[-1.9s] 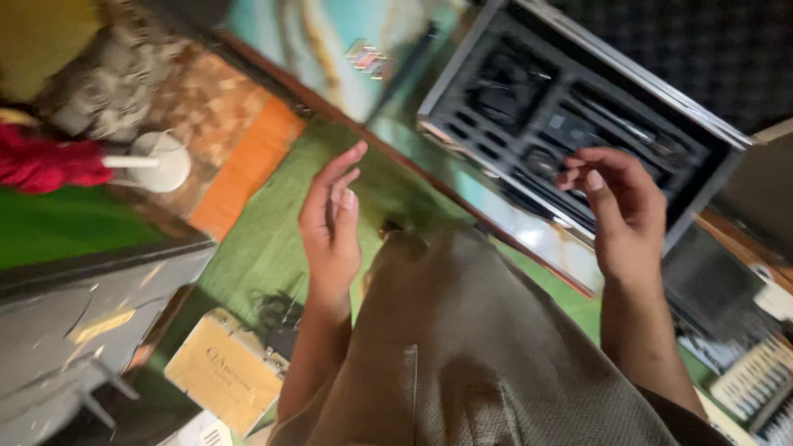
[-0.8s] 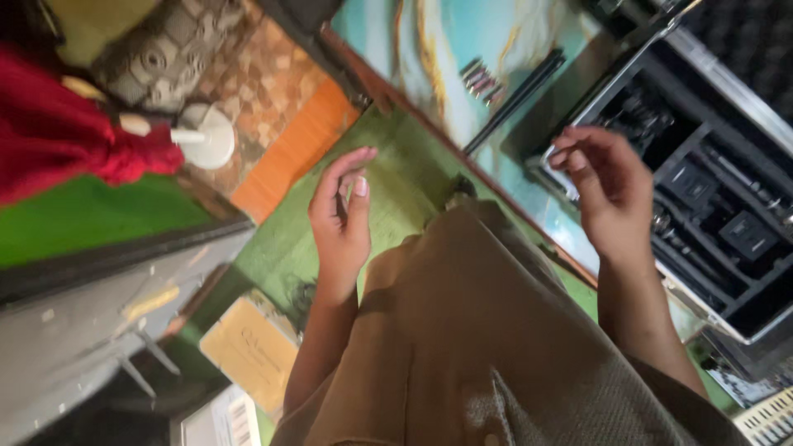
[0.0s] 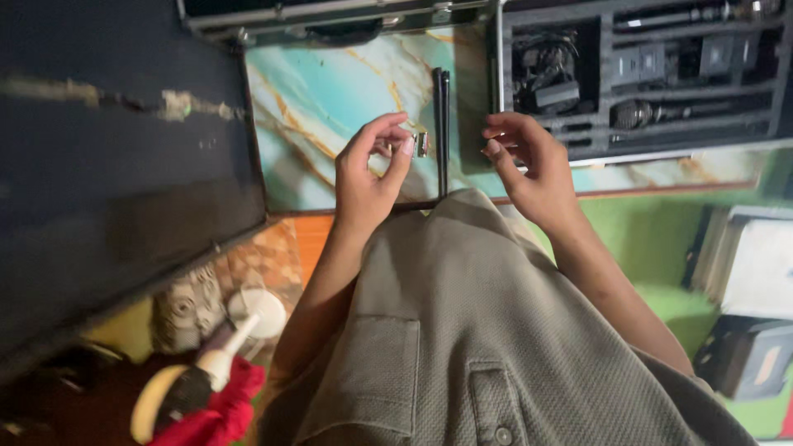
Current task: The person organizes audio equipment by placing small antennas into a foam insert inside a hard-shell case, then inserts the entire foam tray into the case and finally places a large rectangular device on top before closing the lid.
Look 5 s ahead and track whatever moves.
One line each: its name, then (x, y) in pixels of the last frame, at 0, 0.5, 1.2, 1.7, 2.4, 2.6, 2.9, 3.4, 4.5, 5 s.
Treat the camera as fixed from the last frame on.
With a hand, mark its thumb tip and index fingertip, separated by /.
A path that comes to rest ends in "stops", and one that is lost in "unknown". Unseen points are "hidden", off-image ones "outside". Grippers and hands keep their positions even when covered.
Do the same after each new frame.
black rod antenna: (446, 130) (446, 130) (451, 131) (459, 119) (479, 153) (483, 159) (486, 164) (556, 199) outside outside
left hand: (409, 141)/(403, 115) (431, 115)/(433, 98) (445, 113)/(451, 110) (439, 107)/(444, 88) (403, 139)/(410, 124) (401, 138)/(411, 124) (392, 130)/(405, 133) (464, 150)/(475, 151) (764, 253)/(738, 264) outside/(782, 174)
right hand: (490, 149)/(491, 122) (451, 134)/(457, 131) (442, 149)/(463, 140) (471, 142)/(480, 134) (556, 189)/(559, 170) (565, 200)/(567, 186) (591, 198)/(582, 198) (675, 247)/(639, 229) outside outside

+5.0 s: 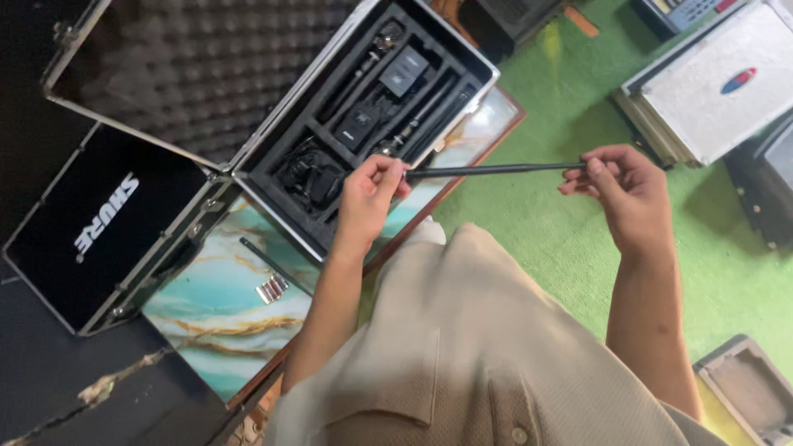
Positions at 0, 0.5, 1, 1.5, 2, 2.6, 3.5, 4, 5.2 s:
black rod antenna: (489, 170) (435, 119) (426, 117) (430, 129) stops
left hand: (400, 165)/(407, 170) (367, 150)/(364, 140) (390, 161)/(384, 157) (394, 171)/(386, 165) (394, 166)/(389, 169) (394, 167)/(386, 169) (337, 140)/(328, 111) (340, 273)/(310, 243) outside
right hand: (593, 163)/(587, 156) (518, 88)/(513, 86) (479, 66)/(471, 63) (473, 88)/(469, 87) (474, 84)/(475, 87) (474, 88)/(476, 89) outside (430, 15)/(408, 13) (316, 401)/(299, 397)

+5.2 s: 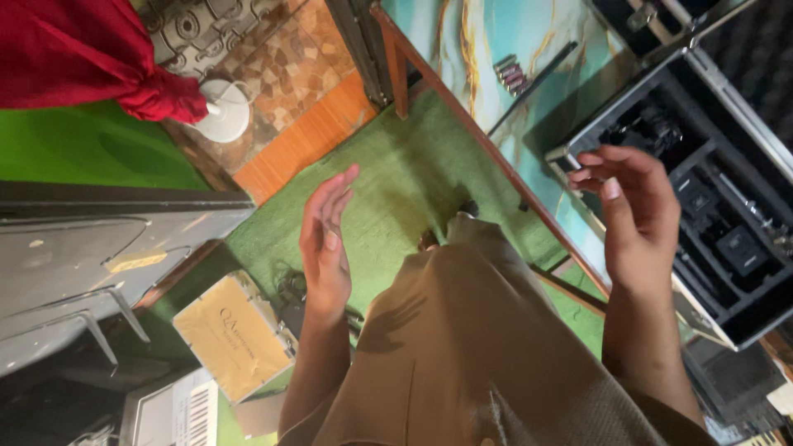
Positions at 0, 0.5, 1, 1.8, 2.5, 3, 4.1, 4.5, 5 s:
black rod antenna: (533, 88) (533, 88) (533, 88) (533, 88) (529, 87) (574, 69) (632, 42) (648, 135) (658, 301)
left hand: (333, 234)/(336, 178) (401, 109)/(398, 63) outside outside (554, 47)/(565, 57) (591, 16)/(609, 10) outside (674, 38)/(697, 31) (708, 234)/(728, 232)
right hand: (607, 182)/(605, 160) (638, 79)/(635, 49) (689, 17)/outside (650, 19)/(668, 13) (516, 93)/(532, 97) (577, 78)/(582, 94) (677, 100)/(691, 90) (684, 222)/(695, 214) (682, 414)/(686, 408)

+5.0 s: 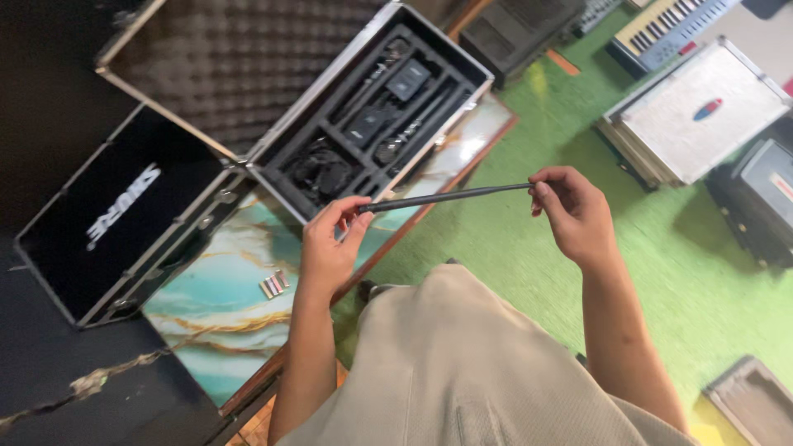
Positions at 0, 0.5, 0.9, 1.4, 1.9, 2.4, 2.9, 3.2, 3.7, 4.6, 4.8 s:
black rod antenna: (444, 197) (518, 184) (503, 142) (449, 98) (420, 109) (424, 123) (429, 135) (429, 140) (428, 141) (428, 135) (433, 127)
left hand: (369, 214)/(365, 200) (455, 183)/(455, 168) (443, 134)/(442, 123) (395, 99)/(391, 86) (386, 125)/(376, 117) (396, 145)/(389, 142) (394, 155)/(390, 152) (393, 153)/(391, 155) (393, 157)/(389, 160) (397, 136)/(385, 142) (403, 103)/(380, 89)
right hand: (540, 188)/(535, 180) (623, 192)/(615, 183) (603, 139)/(592, 131) (533, 70)/(524, 63) (477, 53)/(471, 52) (462, 69)/(458, 69) (464, 91)/(462, 88) (461, 86)/(468, 90) (462, 93)/(456, 98) (455, 86)/(451, 82) (447, 55)/(435, 46)

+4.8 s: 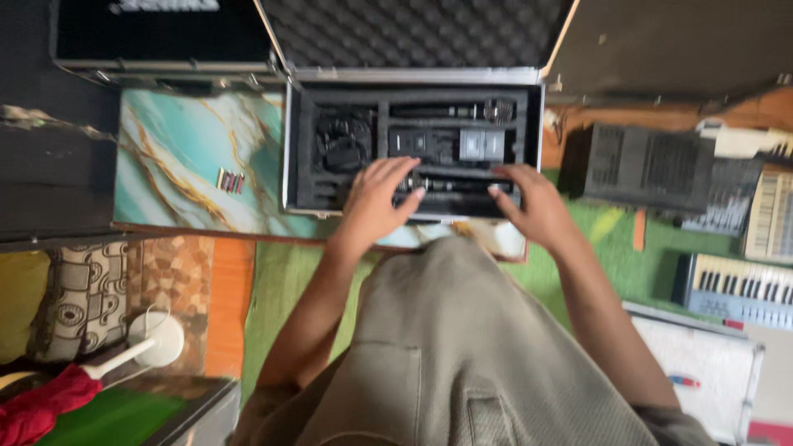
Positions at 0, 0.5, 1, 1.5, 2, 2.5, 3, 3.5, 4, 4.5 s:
left hand: (418, 192)/(415, 161) (436, 178)/(416, 121) (389, 204)/(341, 147) (251, 295)/(184, 271) outside outside outside (24, 255)/outside (130, 189)/(122, 158) (204, 199)/(206, 167)
right hand: (494, 192)/(497, 172) (525, 162)/(529, 111) (509, 161)/(509, 101) (388, 206)/(368, 154) (229, 322)/(204, 281) (156, 337)/(131, 299) (94, 246)/(75, 214) (115, 201)/(100, 164) (161, 192)/(167, 154) (205, 202)/(210, 166)

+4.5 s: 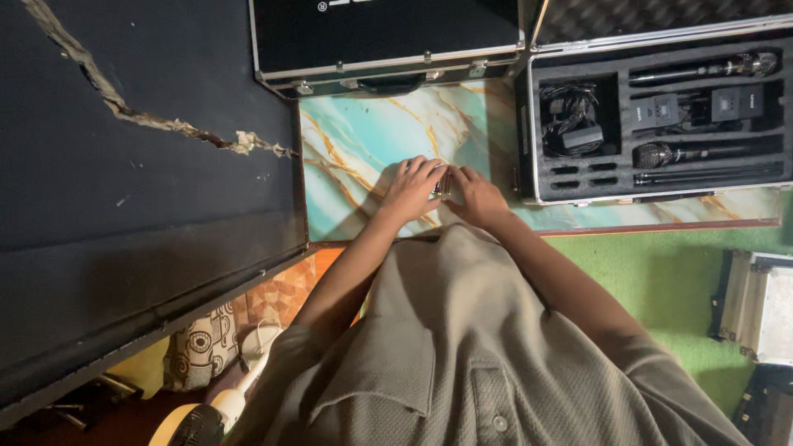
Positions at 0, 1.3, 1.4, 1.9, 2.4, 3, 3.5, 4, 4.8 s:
gold and black AA battery: (441, 185) (467, 148) (478, 156) (518, 174) (551, 190) (554, 177) (547, 182) (572, 169) (572, 168)
gold and black AA battery: (450, 185) (522, 175) (527, 179) (594, 180) (637, 185) (651, 190) (634, 186) (613, 169) (603, 166)
left hand: (437, 203)/(443, 168) (480, 174)/(473, 119) (491, 176)/(491, 126) (539, 172)/(545, 144) (578, 187)/(585, 162) (576, 180)/(581, 162) (564, 187)/(567, 170) (591, 174)/(596, 160) (586, 171)/(591, 165)
right hand: (446, 206)/(451, 166) (519, 199)/(546, 139) (529, 202)/(553, 142) (603, 209)/(629, 154) (657, 210)/(676, 163) (672, 213)/(687, 166) (653, 196)/(657, 178) (649, 172)/(646, 161) (635, 168)/(630, 160)

